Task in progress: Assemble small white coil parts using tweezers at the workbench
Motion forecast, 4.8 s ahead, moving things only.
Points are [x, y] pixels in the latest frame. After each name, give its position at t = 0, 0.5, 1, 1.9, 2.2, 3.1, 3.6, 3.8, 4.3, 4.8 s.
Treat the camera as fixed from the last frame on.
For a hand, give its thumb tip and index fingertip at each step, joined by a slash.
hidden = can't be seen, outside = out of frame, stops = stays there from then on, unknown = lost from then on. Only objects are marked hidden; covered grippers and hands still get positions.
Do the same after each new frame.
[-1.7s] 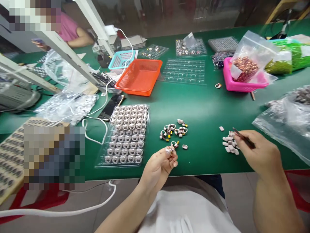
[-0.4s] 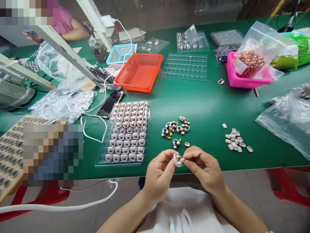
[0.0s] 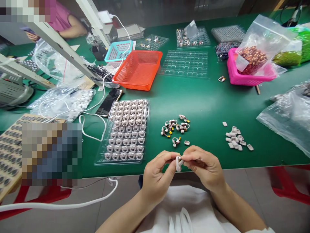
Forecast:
metal tweezers: [193, 161] [193, 161] [194, 155] [194, 158] [192, 161] [190, 166] [209, 173] [204, 172] [190, 166] [183, 172]
white C-shaped coil part: [178, 164] [180, 165] [181, 164] [184, 166] [180, 166] [193, 173] [194, 178] [189, 176] [183, 164] [177, 162]
left hand: [176, 161]/[180, 158] [177, 164]/[182, 157] [178, 164]/[186, 156] [179, 168]/[187, 161] [176, 166]/[183, 161] [196, 190]/[185, 150] [197, 187]/[194, 161] [192, 186]/[189, 160] [183, 171]/[185, 162] [176, 159]/[173, 164]
right hand: [186, 163]/[182, 160] [185, 162]/[182, 160] [183, 161]/[177, 156] [182, 163]/[179, 162] [181, 163]/[177, 161] [187, 175]/[180, 168] [186, 177]/[184, 181] [181, 177]/[180, 178] [181, 163]/[176, 159] [185, 165]/[177, 154]

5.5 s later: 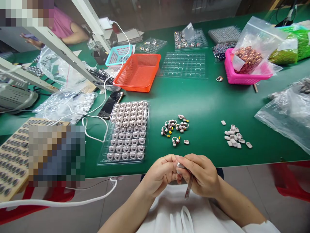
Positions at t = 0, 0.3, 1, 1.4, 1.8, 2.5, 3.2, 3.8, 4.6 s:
metal tweezers: [189, 185] [189, 182] [186, 178] [183, 175] [188, 171] [201, 142] [183, 143] [193, 136] [192, 154]
white C-shaped coil part: [179, 166] [180, 163] [174, 165] [143, 145] hidden hidden hidden hidden hidden
white C-shaped coil part with yellow tab: [176, 141] [176, 141] [176, 141] [176, 141] [176, 141] [176, 141] [175, 143] [179, 144] [179, 155]
left hand: [181, 164]/[180, 167] [180, 172]/[180, 153] [178, 172]/[176, 157] [141, 149]/[141, 148] [106, 127]/[110, 126] [129, 140]/[133, 132] [172, 145]/[176, 142] [178, 153]/[174, 140] [175, 156]/[175, 152]
right hand: [183, 169]/[176, 158] [182, 167]/[177, 157] [178, 169]/[171, 159] [175, 169]/[165, 155] [181, 165]/[171, 161] [194, 142]/[190, 139] [180, 143]/[175, 137] [183, 142]/[181, 141] [184, 155]/[181, 155]

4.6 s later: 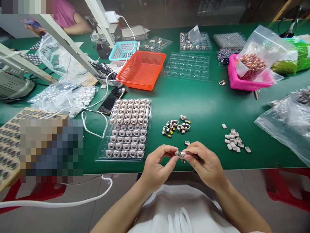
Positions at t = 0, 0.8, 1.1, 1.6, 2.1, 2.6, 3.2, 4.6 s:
metal tweezers: [195, 155] [191, 153] [192, 159] [196, 160] [196, 161] [193, 160] [190, 160] [195, 161]
white C-shaped coil part with yellow tab: [181, 155] [185, 162] [183, 162] [183, 162] [184, 163] [182, 161] [181, 165] [183, 164]
left hand: [177, 157]/[177, 152] [180, 162]/[185, 158] [179, 162]/[185, 159] [181, 162]/[182, 160] [183, 163]/[181, 162] [180, 162]/[179, 160] [179, 168]/[180, 158] [181, 164]/[182, 162]
right hand: [186, 156]/[183, 156] [187, 158]/[184, 161] [186, 160]/[183, 162] [188, 160]/[186, 163] [188, 161]/[185, 163] [187, 161]/[183, 161] [184, 162]/[181, 166] [185, 165]/[182, 162]

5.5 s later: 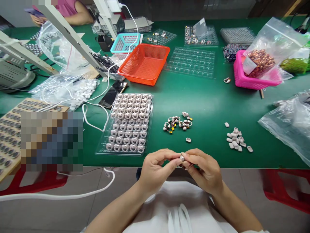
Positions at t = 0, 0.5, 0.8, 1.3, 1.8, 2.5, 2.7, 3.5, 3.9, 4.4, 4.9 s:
metal tweezers: [195, 163] [194, 165] [195, 164] [190, 181] [191, 194] [199, 154] [195, 157] [198, 160] [196, 158] [194, 156] [197, 159]
white C-shaped coil part with yellow tab: [182, 159] [181, 170] [181, 168] [182, 170] [184, 169] [187, 169] [186, 169] [180, 157] [182, 161] [181, 161] [182, 157]
left hand: [181, 160]/[182, 159] [182, 172]/[180, 167] [182, 169]/[178, 165] [183, 172]/[185, 165] [186, 174]/[185, 172] [177, 166]/[194, 165] [179, 165]/[194, 163] [182, 155]/[182, 152] [180, 161]/[184, 157] [180, 160]/[184, 156] [185, 157]/[185, 151]
right hand: [186, 163]/[182, 160] [184, 170]/[182, 175] [184, 168]/[181, 171] [190, 170]/[180, 168] [191, 179]/[178, 180] [190, 164]/[189, 164] [185, 166]/[187, 167] [183, 160]/[187, 162] [187, 161]/[187, 164] stops

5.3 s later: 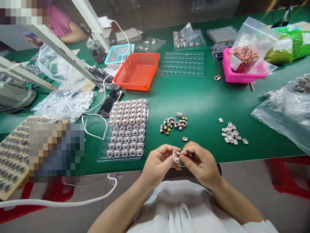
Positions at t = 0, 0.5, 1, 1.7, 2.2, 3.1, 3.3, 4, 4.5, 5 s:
metal tweezers: [191, 155] [190, 152] [188, 150] [184, 145] [183, 148] [181, 148] [182, 150] [185, 155] [185, 159] [181, 166]
white C-shaped coil part with yellow tab: [176, 158] [177, 163] [178, 155] [175, 152] [175, 152] [175, 153] [173, 152] [174, 152] [176, 156] [175, 158]
left hand: [181, 154]/[180, 153] [183, 161]/[180, 161] [180, 156]/[183, 153] [172, 155]/[177, 151] [171, 154]/[176, 152] [172, 157]/[177, 154] [172, 156]/[176, 154] [172, 157]/[171, 156] [175, 158]/[172, 152] [175, 157]/[176, 155]
right hand: [182, 157]/[183, 158] [184, 164]/[179, 166] [183, 154]/[185, 158] [178, 150]/[179, 155] [177, 152]/[178, 156] [177, 154]/[179, 158] [178, 153]/[178, 159] [179, 156]/[175, 156] [181, 160]/[177, 160] [182, 162]/[176, 163]

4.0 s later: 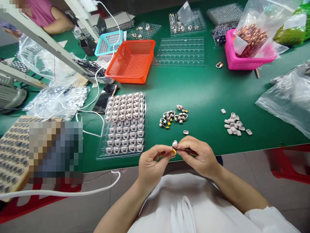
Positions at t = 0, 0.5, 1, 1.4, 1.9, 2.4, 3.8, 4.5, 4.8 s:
metal tweezers: [186, 150] [186, 154] [182, 161] [179, 166] [212, 137] [218, 163] [204, 156] [198, 144] [200, 149]
white C-shaped coil part with yellow tab: [175, 146] [177, 151] [176, 153] [175, 155] [170, 152] [171, 150] [172, 150] [173, 150] [174, 152]
left hand: [173, 152]/[172, 151] [176, 153]/[173, 147] [176, 152]/[177, 150] [177, 156]/[177, 155] [171, 148]/[171, 144] [174, 148]/[173, 142] [174, 150]/[174, 143] [171, 150]/[176, 141] [174, 151]/[178, 144]
right hand: [180, 151]/[176, 151] [183, 155]/[178, 155] [184, 157]/[178, 158] [184, 157]/[174, 160] [203, 138]/[194, 133] [203, 162]/[191, 153] [188, 158]/[186, 154] [188, 148]/[187, 145] [188, 156]/[188, 152]

